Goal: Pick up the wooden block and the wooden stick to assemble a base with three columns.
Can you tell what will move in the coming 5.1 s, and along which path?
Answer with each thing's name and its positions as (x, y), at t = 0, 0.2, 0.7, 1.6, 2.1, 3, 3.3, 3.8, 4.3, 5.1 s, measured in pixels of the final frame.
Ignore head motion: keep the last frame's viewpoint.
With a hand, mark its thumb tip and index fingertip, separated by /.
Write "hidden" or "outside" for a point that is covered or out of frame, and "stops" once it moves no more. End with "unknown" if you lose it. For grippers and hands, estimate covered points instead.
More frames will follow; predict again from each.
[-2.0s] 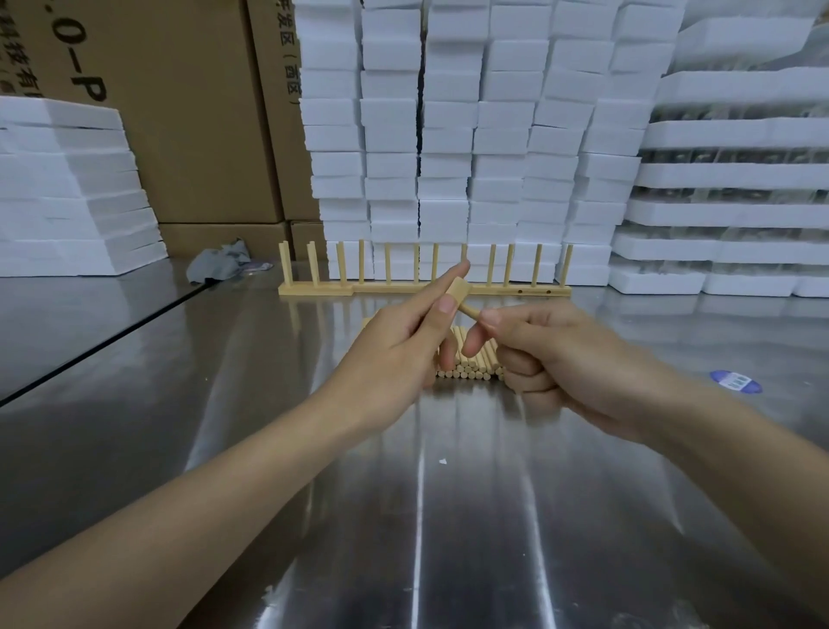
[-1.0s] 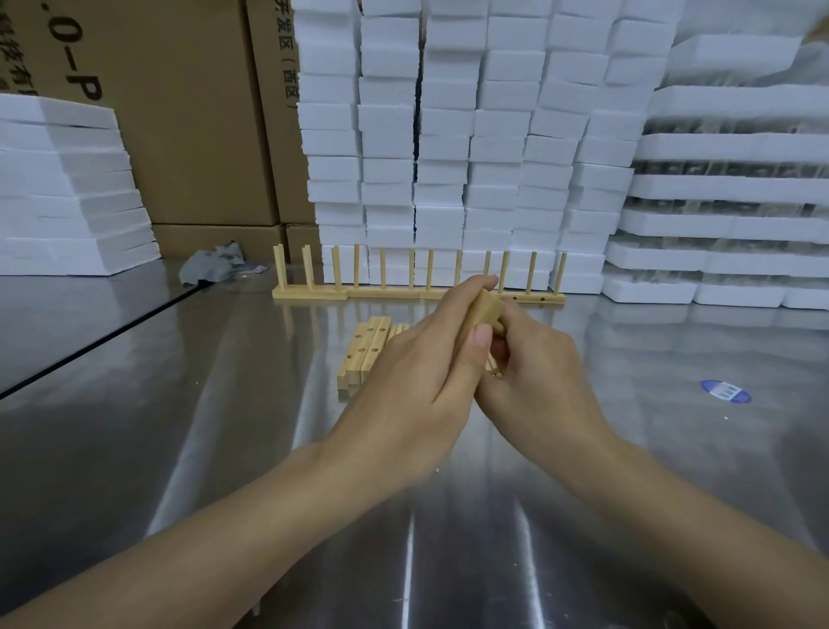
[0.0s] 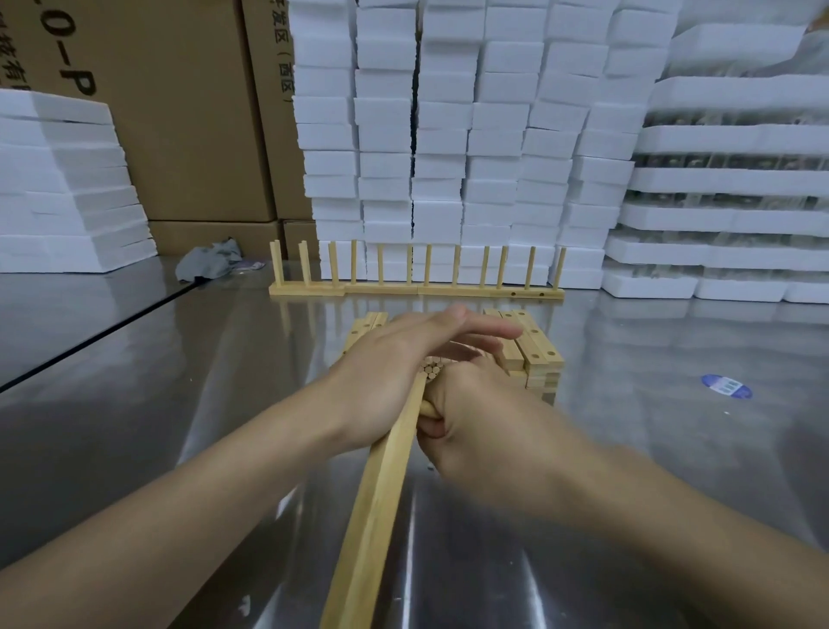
wooden block with three holes: (380, 493) (366, 504) (403, 442) (446, 350) (474, 360) (393, 322) (395, 320) (385, 313) (402, 321) (409, 318)
round wooden stick: (430, 411) (426, 422) (460, 384) (468, 349) (486, 378) (458, 323) (458, 324) (449, 336) (462, 354) (470, 345)
left hand: (452, 300)/(512, 328) (458, 308)/(515, 338) (436, 306)/(469, 345) (456, 351)/(478, 356) (457, 427)/(505, 332) (424, 309)/(426, 305) (427, 311)/(426, 308) (427, 282)/(408, 336) (427, 321)/(413, 360) (441, 302)/(414, 356)
right hand: (424, 413)/(447, 436) (427, 435)/(446, 450) (449, 400)/(472, 419) (452, 370)/(465, 371) (479, 418)/(494, 429) (466, 334)/(485, 353) (469, 335)/(487, 354) (452, 346)/(477, 358) (432, 344)/(471, 397) (439, 336)/(475, 387)

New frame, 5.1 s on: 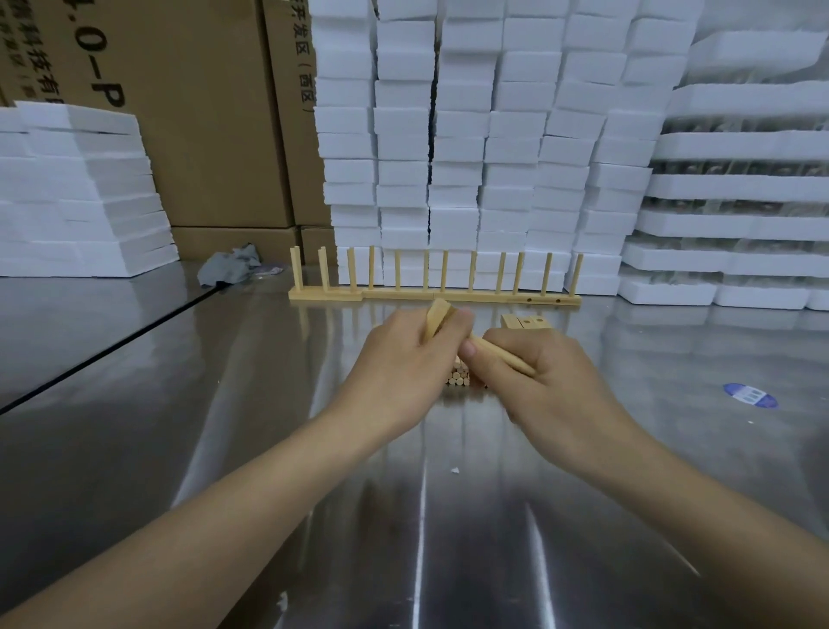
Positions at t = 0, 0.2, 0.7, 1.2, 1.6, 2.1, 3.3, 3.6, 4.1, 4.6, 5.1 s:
wooden block with three holes: (434, 324) (410, 377) (411, 406) (412, 418) (412, 416) (419, 406) (393, 388) (400, 392) (398, 397) (404, 377) (412, 409)
round wooden stick: (495, 351) (494, 345) (486, 357) (485, 365) (486, 363) (492, 355) (462, 330) (466, 330) (465, 332) (468, 332) (475, 342)
left hand: (465, 308)/(438, 362) (423, 276)/(457, 353) (435, 289)/(459, 356) (440, 307)/(460, 371) (447, 299)/(465, 362) (449, 291)/(473, 348) (412, 287)/(426, 330) (436, 298)/(432, 338) (439, 319)/(433, 339) (435, 305)/(456, 336) (456, 295)/(460, 312)
right hand: (464, 342)/(500, 392) (465, 341)/(468, 369) (459, 347)/(483, 397) (461, 355)/(473, 400) (460, 348)/(472, 395) (460, 347)/(476, 389) (517, 345)/(500, 338) (516, 341)/(504, 337) (502, 333)/(497, 333) (513, 320)/(513, 344) (481, 352)/(489, 365)

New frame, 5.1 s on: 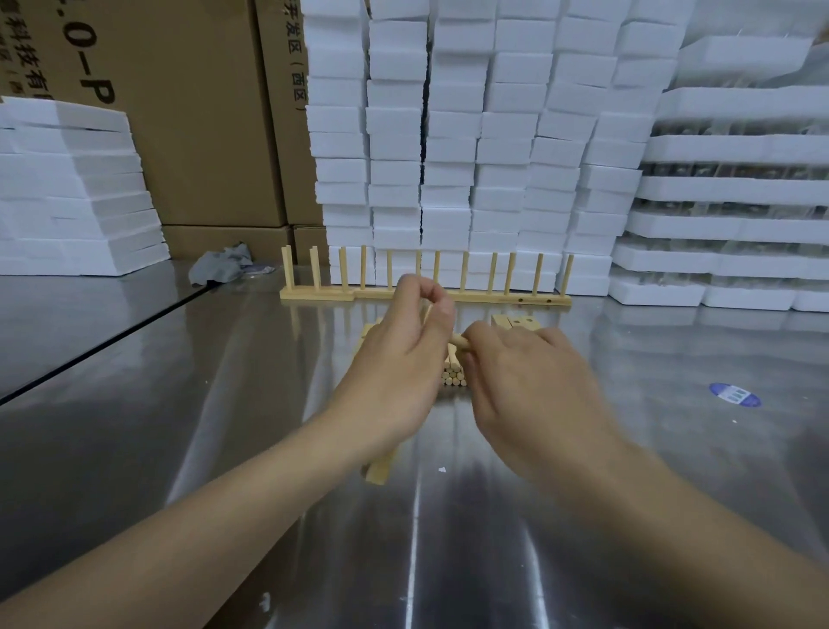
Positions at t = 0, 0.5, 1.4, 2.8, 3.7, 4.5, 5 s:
wooden block with three holes: (399, 409) (451, 326) (436, 388) (478, 404) (441, 372) (445, 390) (447, 393)
round wooden stick: (462, 342) (465, 337) (468, 329) (507, 362) (493, 330) (492, 341) (498, 342)
left hand: (444, 295)/(448, 312) (486, 292)/(484, 316) (421, 278)/(443, 310) (500, 443)/(527, 295) (464, 390)/(483, 288) (467, 426)/(505, 315) (466, 420)/(509, 321)
right hand: (468, 352)/(476, 365) (456, 357)/(451, 360) (503, 378)/(472, 356) (507, 363)/(519, 386) (469, 347)/(490, 352) (481, 339)/(490, 356) (478, 338)/(492, 363)

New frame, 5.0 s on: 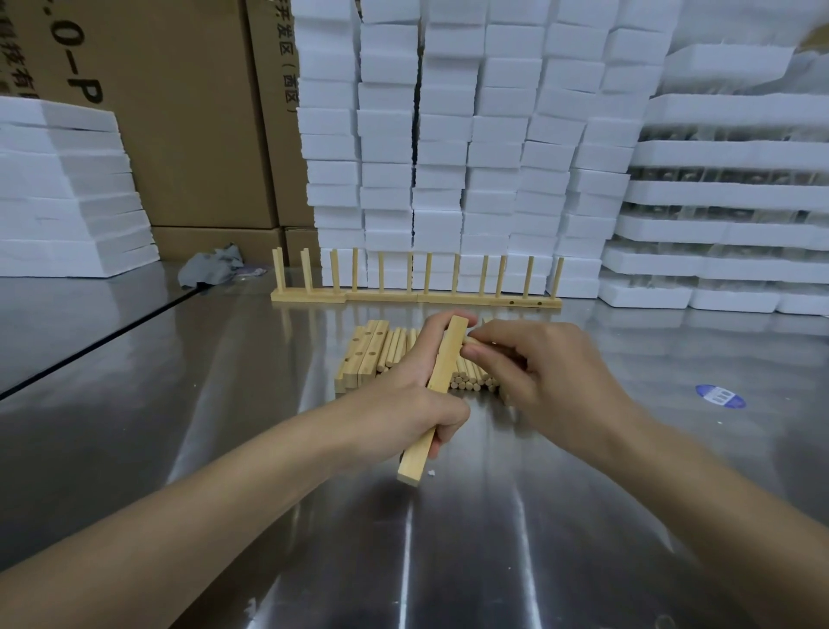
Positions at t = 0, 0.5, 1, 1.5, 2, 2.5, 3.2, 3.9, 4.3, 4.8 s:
wooden block with three holes: (435, 396) (434, 390) (426, 387) (418, 377) (430, 357) (438, 358) (452, 366) (470, 355) (465, 351) (349, 319)
round wooden stick: (486, 345) (492, 344) (486, 345) (476, 339) (471, 348) (468, 340) (484, 355) (492, 350) (490, 350) (406, 279)
left hand: (454, 423)/(496, 324) (462, 411)/(489, 310) (464, 395)/(479, 314) (441, 374)/(465, 309) (444, 378)/(477, 314) (453, 369)/(475, 316) (453, 403)/(498, 330) (454, 402)/(500, 327) (444, 395)/(488, 324) (367, 312)/(376, 250)
right hand: (466, 341)/(480, 365) (469, 338)/(476, 360) (470, 339)/(460, 355) (461, 355)/(456, 346) (451, 370)/(472, 375) (457, 373)/(469, 371) (470, 377)/(502, 386) (487, 365)/(487, 390) (503, 373)/(509, 392) (500, 353)/(497, 320)

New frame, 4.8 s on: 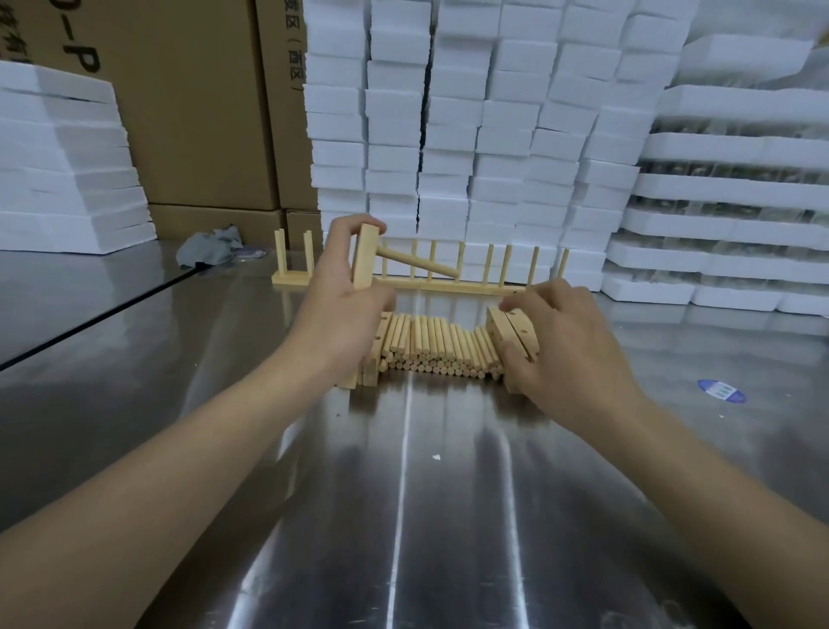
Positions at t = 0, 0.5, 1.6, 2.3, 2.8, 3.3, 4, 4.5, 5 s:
wooden block with three holes: (358, 301) (352, 308) (369, 331) (362, 328) (363, 328) (386, 342) (391, 346) (394, 348) (382, 342)
round wooden stick: (417, 262) (406, 265) (421, 270) (415, 276) (421, 277) (445, 267) (461, 287) (463, 297) (446, 288)
round wooden stick: hidden hidden (467, 312) (462, 300) (463, 304) (461, 327) (448, 344) (451, 349) (438, 341)
left hand: (375, 294)/(388, 231) (376, 301)/(377, 242) (406, 285)/(398, 255) (422, 299)/(387, 253) (418, 302)/(389, 251) (412, 279)/(430, 269) (422, 284)/(438, 271) (418, 289)/(439, 275) (402, 281)/(420, 266)
right hand: (507, 341)/(506, 308) (478, 372)/(477, 333) (500, 304)/(498, 302) (497, 309)/(501, 297) (499, 312)/(502, 301) (469, 327)/(463, 336) (446, 345)/(441, 341) (439, 355)/(458, 360) (464, 340)/(466, 354)

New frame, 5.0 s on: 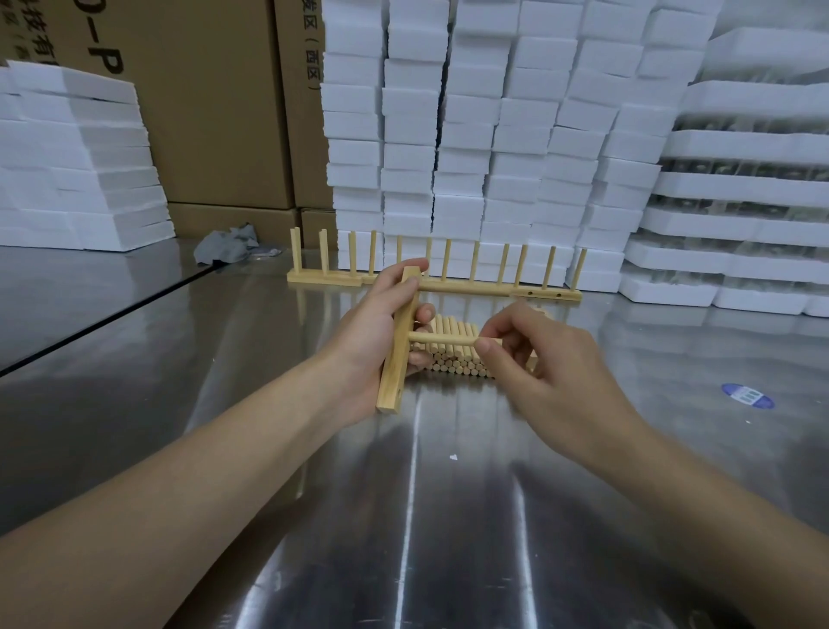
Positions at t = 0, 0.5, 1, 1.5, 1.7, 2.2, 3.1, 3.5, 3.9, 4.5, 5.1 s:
wooden block with three holes: (399, 340) (395, 338) (381, 329) (363, 322) (363, 323) (368, 341) (381, 352) (387, 356) (374, 340) stops
round wooden stick: (464, 287) (458, 284) (434, 269) (405, 255) (405, 254) (394, 251) (410, 256) (429, 261) (400, 252) (403, 256) (410, 262)
round wooden stick: (456, 340) (453, 337) (434, 317) (410, 298) (409, 298) (398, 284) (406, 305) (424, 311) (410, 297) (414, 302) (420, 311)
round wooden stick: hidden hidden hidden hidden hidden (481, 294) (479, 298) (484, 303) (444, 352) (432, 360) (438, 369)
left hand: (420, 279)/(438, 264) (415, 278)/(432, 264) (387, 270)/(405, 253) (360, 264)/(376, 249) (360, 264)/(375, 249) (399, 287)/(396, 296) (435, 299)/(437, 308) (435, 297)/(431, 310) (395, 283)/(397, 290) (392, 282)/(395, 289) (396, 286)/(402, 293)
right hand: (482, 339)/(485, 353) (479, 341)/(486, 345) (509, 321)/(499, 339) (454, 356)/(456, 331) (451, 352)/(456, 338) (525, 295)/(522, 285) (519, 308)/(520, 294) (514, 304)/(508, 297) (475, 345)/(470, 339) (456, 355)/(453, 354) (444, 362)/(455, 380)

